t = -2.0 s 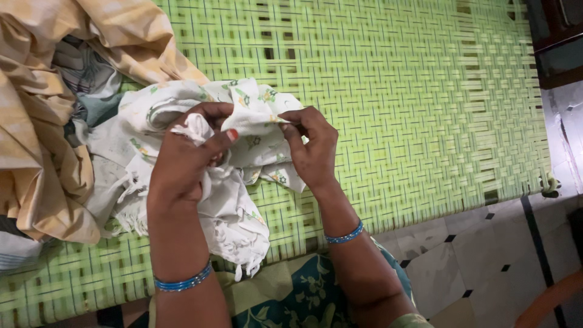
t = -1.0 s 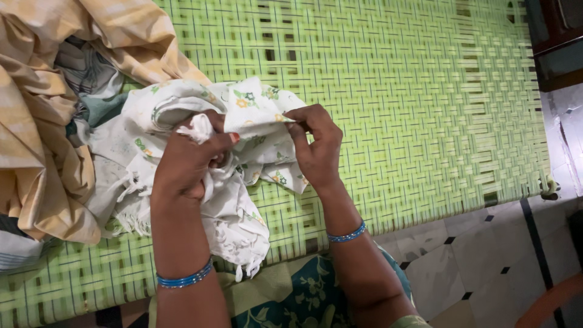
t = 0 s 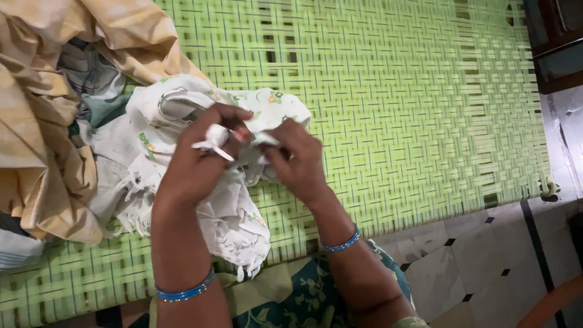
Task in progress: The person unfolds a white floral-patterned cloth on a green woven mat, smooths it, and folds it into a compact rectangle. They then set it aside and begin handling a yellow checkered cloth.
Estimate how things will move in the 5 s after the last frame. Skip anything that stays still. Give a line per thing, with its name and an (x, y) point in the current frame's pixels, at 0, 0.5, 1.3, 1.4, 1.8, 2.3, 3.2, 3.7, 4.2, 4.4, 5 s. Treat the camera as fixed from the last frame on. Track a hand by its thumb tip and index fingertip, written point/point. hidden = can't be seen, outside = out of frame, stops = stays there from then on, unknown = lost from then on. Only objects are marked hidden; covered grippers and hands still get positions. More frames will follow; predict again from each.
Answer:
white floral fringed cloth: (228, 169) (221, 144) (223, 154) (224, 153) (233, 152) (243, 138) (254, 136) (241, 151) (241, 155) (246, 155) (256, 160)
left hand: (240, 142)/(242, 121) (3, 146)/(5, 148) (161, 133)/(145, 118) (150, 132)/(125, 120) (199, 141)/(184, 121) (258, 152)/(246, 125) (236, 148)/(243, 132) (220, 143)/(243, 111) (216, 141)/(212, 126) (206, 150)/(208, 131) (251, 123)/(228, 117)
right hand: (264, 143)/(264, 130) (430, 105)/(426, 101) (288, 123)/(294, 124) (287, 125)/(293, 128) (289, 125)/(294, 121) (271, 145)/(277, 136) (251, 163)/(272, 134) (261, 170)/(261, 155) (301, 151)/(294, 143) (317, 142)/(308, 133) (279, 217)/(260, 216)

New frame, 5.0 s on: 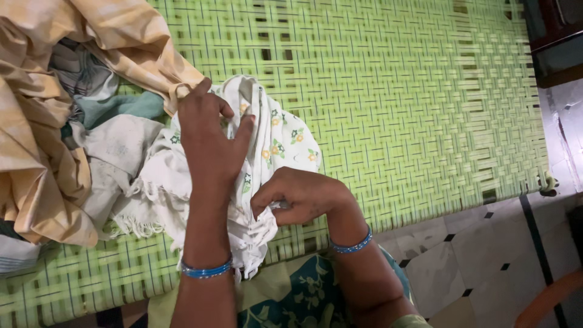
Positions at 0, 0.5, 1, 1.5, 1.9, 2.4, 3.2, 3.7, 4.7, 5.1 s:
white floral fringed cloth: (253, 159) (236, 158) (242, 159) (222, 149) (217, 142) (215, 141) (246, 145) (206, 148) (176, 117) (180, 107)
left hand: (248, 121)/(225, 115) (171, 129)/(178, 111) (168, 131)/(171, 108) (130, 126)/(79, 82) (109, 124)/(36, 78) (124, 123)/(37, 95) (245, 147)/(256, 118) (133, 123)/(124, 98) (27, 136)/(17, 120) (26, 121)/(32, 113)
right hand: (277, 216)/(258, 216) (312, 158)/(299, 161) (357, 147)/(348, 158) (301, 147)/(297, 126) (335, 125)/(330, 108) (318, 127)/(321, 121) (278, 149)/(278, 126) (244, 152)/(264, 97) (300, 75)/(305, 34) (293, 92)/(292, 67)

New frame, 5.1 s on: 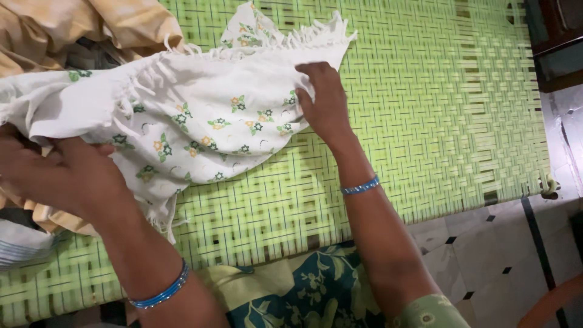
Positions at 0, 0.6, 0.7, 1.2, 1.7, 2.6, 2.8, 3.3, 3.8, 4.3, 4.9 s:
white floral fringed cloth: (191, 105) (187, 115) (187, 115) (186, 117) (180, 118) (184, 115) (190, 139) (189, 131) (197, 123) stops
left hand: (49, 115)/(54, 108) (15, 155)/(9, 155) (12, 155)/(8, 156) outside outside outside outside outside (5, 147)/(5, 134) (15, 149)/(14, 137) (17, 145)/(21, 131)
right hand: (299, 92)/(298, 67) (285, 159)/(278, 138) (295, 161)/(291, 147) (314, 115)/(317, 101) (294, 99)/(296, 83) (360, 60)/(365, 58) (366, 105)/(373, 96) (325, 66)/(323, 45) (344, 48)/(353, 23) (207, 136)/(199, 118) (244, 126)/(241, 117)

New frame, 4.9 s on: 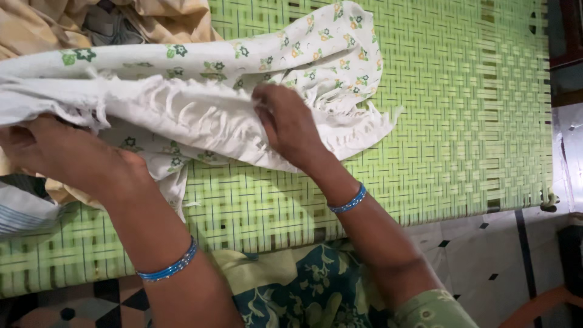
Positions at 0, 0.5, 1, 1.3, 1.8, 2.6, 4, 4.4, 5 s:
white floral fringed cloth: (210, 100) (203, 103) (198, 103) (199, 103) (199, 100) (191, 86) (282, 98) (252, 104) (254, 109)
left hand: (26, 107)/(31, 93) (21, 115)/(24, 96) (17, 118)/outside (12, 117)/(2, 101) (16, 111)/outside (25, 88)/(29, 75) (274, 135)/(265, 118) (185, 91)/(174, 79) (206, 135)/(195, 120)
right hand: (260, 109)/(259, 99) (247, 162)/(253, 141) (274, 145)/(282, 136) (281, 112)/(293, 103) (256, 62)/(255, 56) (316, 49)/(321, 39) (283, 129)/(289, 117) (310, 147)/(310, 128) (357, 113)/(353, 98)

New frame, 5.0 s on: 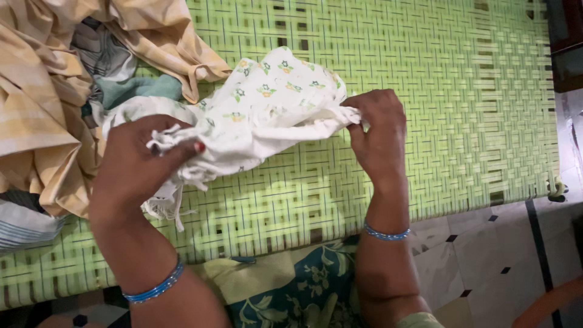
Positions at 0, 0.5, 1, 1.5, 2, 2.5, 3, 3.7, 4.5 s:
white floral fringed cloth: (246, 118) (238, 121) (236, 123) (233, 102) (238, 100) (268, 96) (257, 88) (258, 116) (268, 113)
left hand: (198, 147)/(187, 131) (201, 159)/(185, 137) (198, 161)/(185, 139) (138, 112)/(116, 105) (146, 108)/(127, 100) (87, 138)/(56, 104) (125, 118)/(97, 114) (227, 136)/(216, 109) (263, 182)/(261, 147)
right hand: (351, 119)/(347, 104) (291, 55)/(294, 41) (271, 77)/(263, 61) (333, 50)/(347, 37) (345, 38)/(344, 27) (479, 10)/(462, 0) (403, 77)/(400, 46) (318, 115)/(328, 86) (271, 157)/(277, 134)

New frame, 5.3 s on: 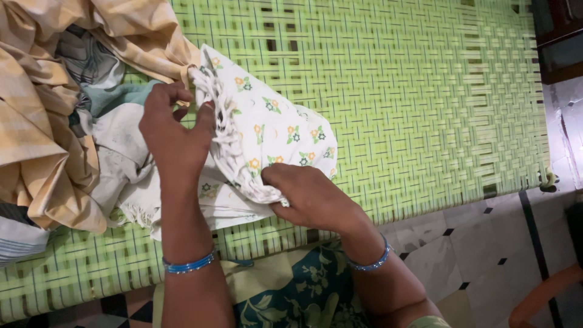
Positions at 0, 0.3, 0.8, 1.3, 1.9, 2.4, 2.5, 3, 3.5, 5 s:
white floral fringed cloth: (260, 137) (258, 141) (272, 116) (280, 68) (288, 69) (291, 76) (286, 79) (244, 99) (249, 85) (243, 112)
left hand: (209, 104)/(186, 97) (234, 118)/(200, 101) (185, 98)/(153, 65) (191, 116)/(138, 80) (213, 127)/(188, 76) (195, 114)/(177, 94) (175, 114)/(165, 91) (101, 106)/(101, 92) (78, 107)/(74, 69) (239, 114)/(221, 83)
right hand: (274, 206)/(269, 183) (282, 208)/(267, 182) (339, 87)/(349, 73) (332, 41)/(327, 17) (348, 33)/outside (341, 53)/(367, 36) (346, 41)/(370, 25) (367, 71)/(366, 50) (382, 57)/(393, 28) (274, 61)/(300, 35)

